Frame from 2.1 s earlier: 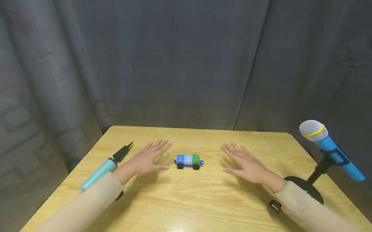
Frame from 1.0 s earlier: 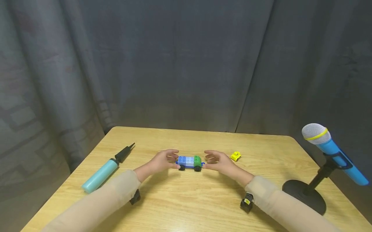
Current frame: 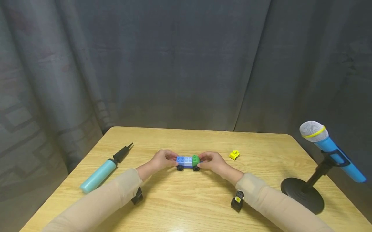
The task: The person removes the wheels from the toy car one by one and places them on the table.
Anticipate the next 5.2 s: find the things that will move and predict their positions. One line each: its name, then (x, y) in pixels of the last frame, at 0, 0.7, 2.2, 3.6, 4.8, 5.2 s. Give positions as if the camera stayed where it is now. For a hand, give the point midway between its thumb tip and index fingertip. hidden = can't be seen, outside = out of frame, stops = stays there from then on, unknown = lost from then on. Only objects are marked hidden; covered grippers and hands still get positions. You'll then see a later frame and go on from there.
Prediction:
blue and green toy block car: (188, 162) (187, 158) (181, 155) (184, 153) (184, 145) (184, 146)
black toy wheel: (196, 169) (196, 164) (191, 155) (192, 153) (181, 172) (176, 176)
black toy wheel: (180, 168) (179, 165) (174, 166) (178, 165) (178, 155) (179, 156)
left hand: (179, 162) (180, 159) (185, 157) (189, 156) (187, 147) (186, 148)
right hand: (200, 162) (199, 158) (197, 154) (192, 159) (184, 177) (179, 179)

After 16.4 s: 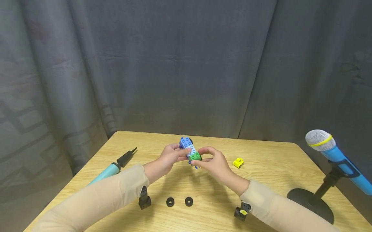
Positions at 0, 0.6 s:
blue and green toy block car: (191, 151) (196, 163)
black toy wheel: (191, 141) (204, 156)
left hand: (191, 149) (198, 161)
right hand: (197, 157) (201, 148)

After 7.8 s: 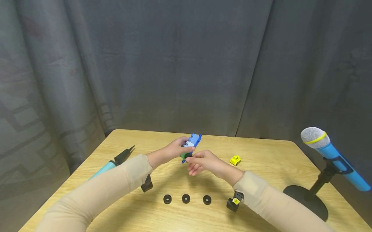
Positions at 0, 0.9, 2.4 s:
black toy wheel: (188, 157) (191, 154) (207, 159)
right hand: (189, 164) (192, 163) (211, 162)

